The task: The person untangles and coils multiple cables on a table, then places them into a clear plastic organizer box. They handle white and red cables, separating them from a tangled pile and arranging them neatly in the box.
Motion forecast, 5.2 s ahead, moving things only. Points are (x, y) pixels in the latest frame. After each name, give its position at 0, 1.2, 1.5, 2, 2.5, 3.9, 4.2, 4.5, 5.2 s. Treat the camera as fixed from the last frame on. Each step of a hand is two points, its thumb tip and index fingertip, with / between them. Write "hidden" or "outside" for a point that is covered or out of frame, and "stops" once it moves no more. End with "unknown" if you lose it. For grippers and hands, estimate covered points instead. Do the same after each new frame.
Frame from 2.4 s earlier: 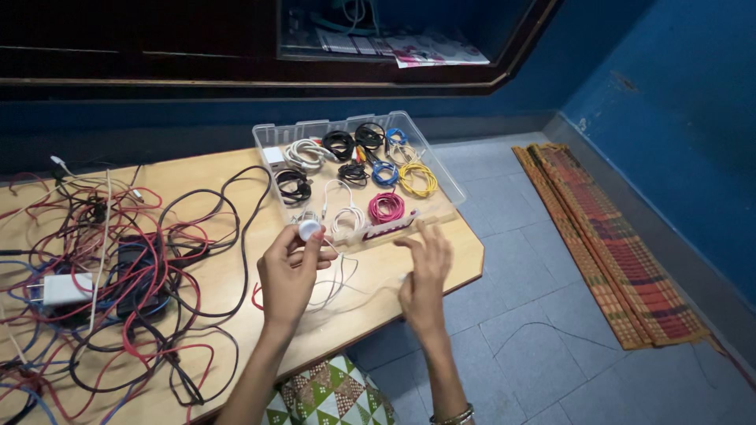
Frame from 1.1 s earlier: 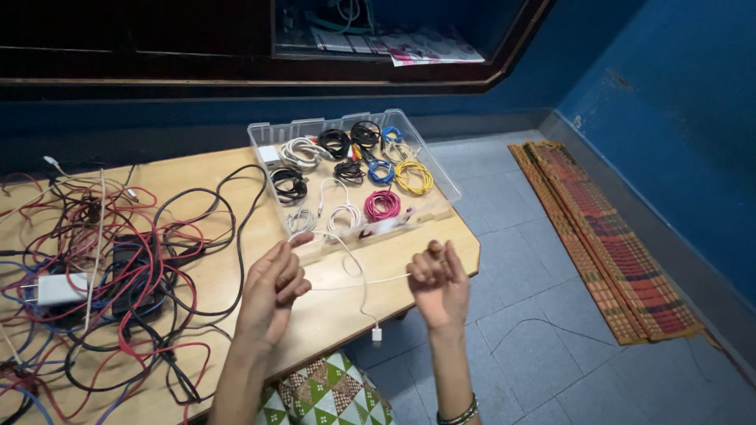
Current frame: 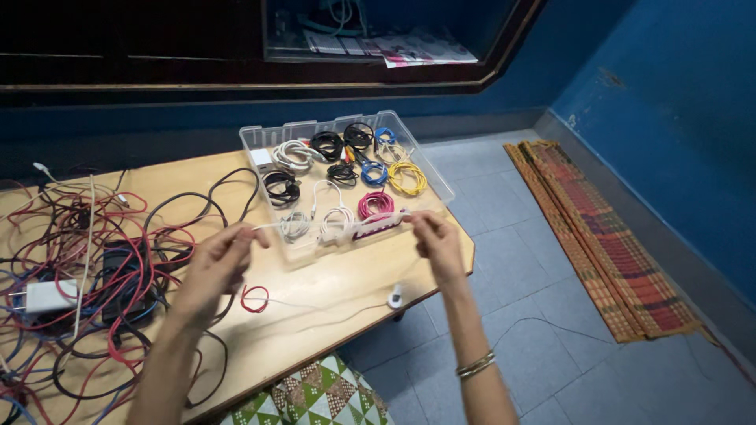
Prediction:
white charging cable with round puck: (331, 224) (341, 261) (341, 280) (338, 274) (325, 275) (315, 273) (326, 277) (342, 272) (312, 267)
left hand: (247, 229)/(264, 248) (307, 221)/(316, 236) (328, 226)/(330, 240) (310, 271)/(304, 291) (291, 249)/(303, 251) (314, 262)/(322, 234) (308, 264)/(318, 243) (331, 295)/(349, 284) (310, 267)/(317, 235)
right hand: (414, 219)/(405, 221) (374, 227)/(378, 222) (345, 235)/(332, 230) (379, 251)/(382, 247) (354, 255)/(348, 246) (321, 298)/(325, 314) (360, 287)/(359, 300) (361, 223)/(359, 226) (345, 314)/(342, 321)

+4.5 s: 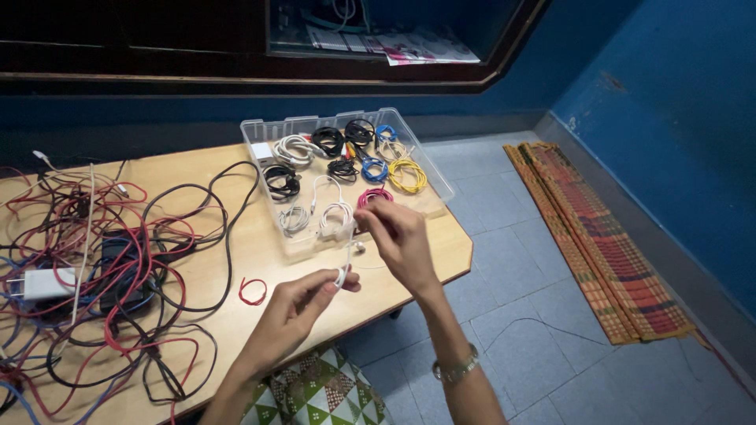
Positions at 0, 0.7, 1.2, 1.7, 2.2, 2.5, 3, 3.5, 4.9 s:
white charging cable with round puck: (345, 264) (315, 259) (336, 287) (308, 249) (348, 300) (320, 279) (319, 272) (323, 284) (336, 184)
left hand: (333, 287)/(351, 278) (313, 259)/(320, 228) (322, 292)/(350, 266) (292, 255)/(315, 223) (328, 303)/(361, 281) (310, 274)/(339, 264) (304, 262)/(316, 274) (317, 278)/(320, 268) (325, 174)/(325, 166)
right hand: (365, 217)/(363, 220) (346, 307)/(344, 313) (342, 230)/(340, 234) (329, 309)/(336, 328) (347, 242)/(347, 249) (339, 266)/(323, 267) (333, 268)/(334, 271) (337, 279)/(336, 270) (352, 173)/(351, 171)

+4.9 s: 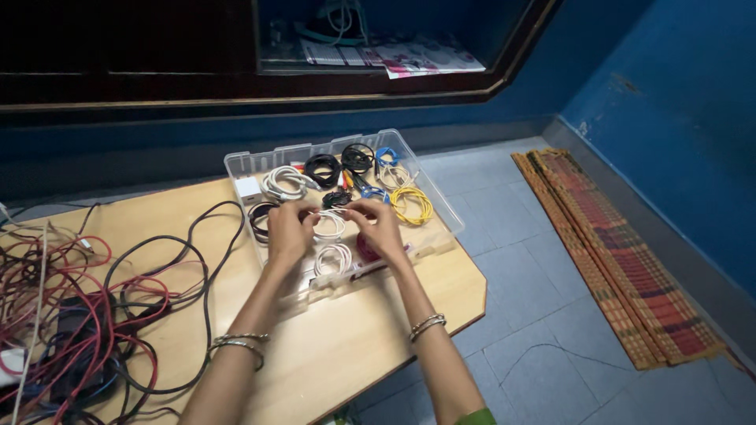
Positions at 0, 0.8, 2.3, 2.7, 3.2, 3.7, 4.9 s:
white charging cable with round puck: (330, 224) (337, 240) (356, 259) (345, 258) (345, 261) (350, 264) (343, 260)
left hand: (317, 214)/(317, 205) (322, 226)/(323, 218) (341, 255)/(346, 243) (328, 252)/(335, 239) (332, 252)/(333, 241) (343, 257)/(345, 247) (330, 242)/(331, 236)
right hand: (348, 212)/(346, 209) (359, 234)/(359, 223) (373, 240)/(375, 235) (358, 256)/(352, 245) (362, 253)/(362, 238) (360, 261)/(364, 246) (349, 276)/(341, 265)

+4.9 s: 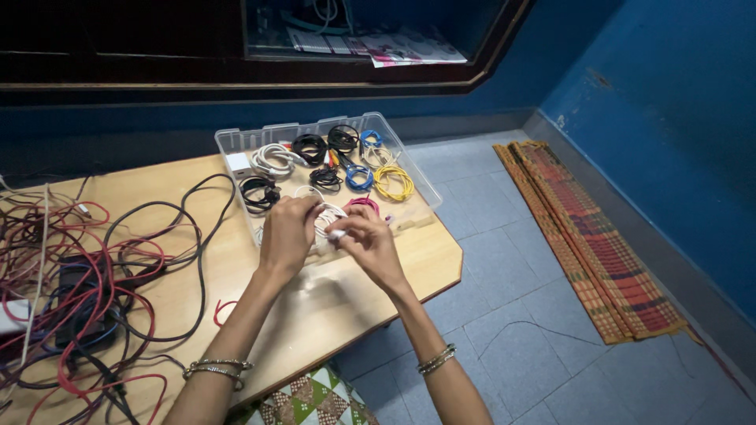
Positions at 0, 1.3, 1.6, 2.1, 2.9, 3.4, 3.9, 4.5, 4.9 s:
white charging cable with round puck: (330, 222) (324, 205) (316, 214) stops
off-white USB cable: (41, 260) (41, 260) (41, 260) (41, 260) (64, 255) (137, 258) (267, 273) (320, 331) (253, 286)
left hand: (318, 207)/(319, 203) (314, 197)/(308, 198) (296, 207)/(292, 204) (193, 270)/(180, 246) (45, 311)/(30, 309) (166, 285)/(158, 282) (124, 329)/(122, 288) (156, 323)/(152, 294) (206, 312)/(193, 294)
right hand: (335, 237)/(328, 226) (330, 212)/(331, 200) (344, 217)/(337, 198) (243, 260)/(233, 250) (140, 328)/(102, 312) (184, 256)/(150, 257) (389, 226)/(368, 239) (436, 248)/(424, 250) (248, 300)/(236, 283)

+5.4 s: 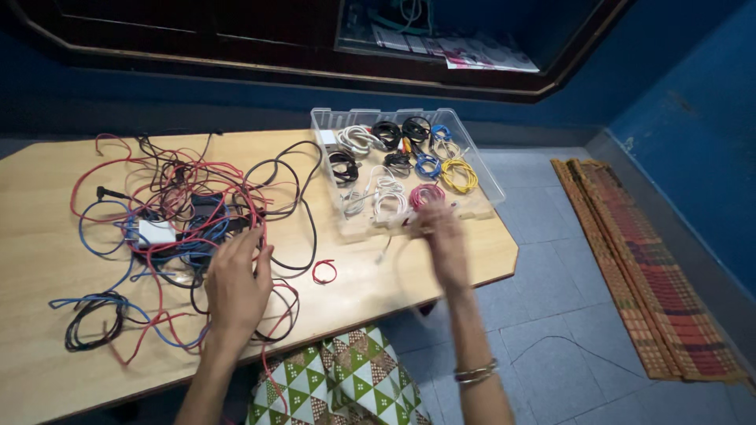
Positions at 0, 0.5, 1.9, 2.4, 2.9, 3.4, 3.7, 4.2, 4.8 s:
off-white USB cable: (399, 242) (459, 249) (418, 239) (409, 254) (371, 270) (395, 250) (397, 255) (362, 247) (386, 267)
left hand: (268, 247)/(259, 229) (373, 245)/(375, 227) (350, 260)/(350, 266) (346, 239)/(356, 232) (362, 235)/(354, 204) (380, 266)/(393, 231) (393, 269)/(405, 251) (368, 250)/(372, 234) (390, 276)/(396, 264)
right hand: (437, 214)/(424, 218) (483, 232)/(472, 243) (373, 259)/(367, 254) (379, 257)/(371, 242) (378, 282)/(368, 291) (415, 240)/(411, 245) (407, 226)/(405, 230) (366, 285)/(366, 290) (417, 287)/(419, 281)

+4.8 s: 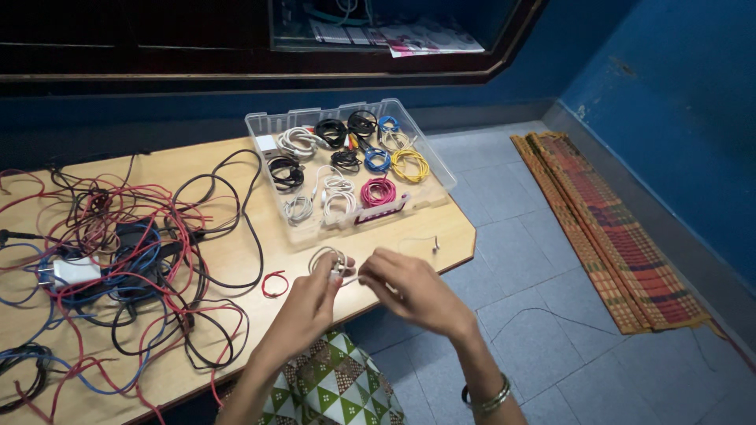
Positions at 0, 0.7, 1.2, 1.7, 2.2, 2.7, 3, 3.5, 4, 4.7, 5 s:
off-white USB cable: (334, 267) (325, 276) (311, 253) (348, 277) (331, 278) (315, 252) (318, 260) (327, 281) (313, 282) (327, 296) (331, 302)
left hand: (339, 276)/(345, 263) (314, 277)/(334, 260) (311, 242)/(317, 220) (346, 283)/(356, 288) (326, 276)/(348, 272) (314, 250)/(327, 238) (326, 265)/(332, 266) (315, 286)/(340, 289) (288, 273)/(312, 270) (327, 276)/(318, 281) (317, 283)/(320, 285)
right hand: (366, 283)/(367, 277) (345, 283)/(326, 281) (341, 327)/(347, 319) (366, 249)/(369, 248) (349, 259)/(339, 269) (334, 307)/(335, 309) (353, 283)/(360, 282) (338, 259)/(315, 264) (330, 275)/(323, 280) (344, 283)/(342, 273) (336, 286)/(341, 279)

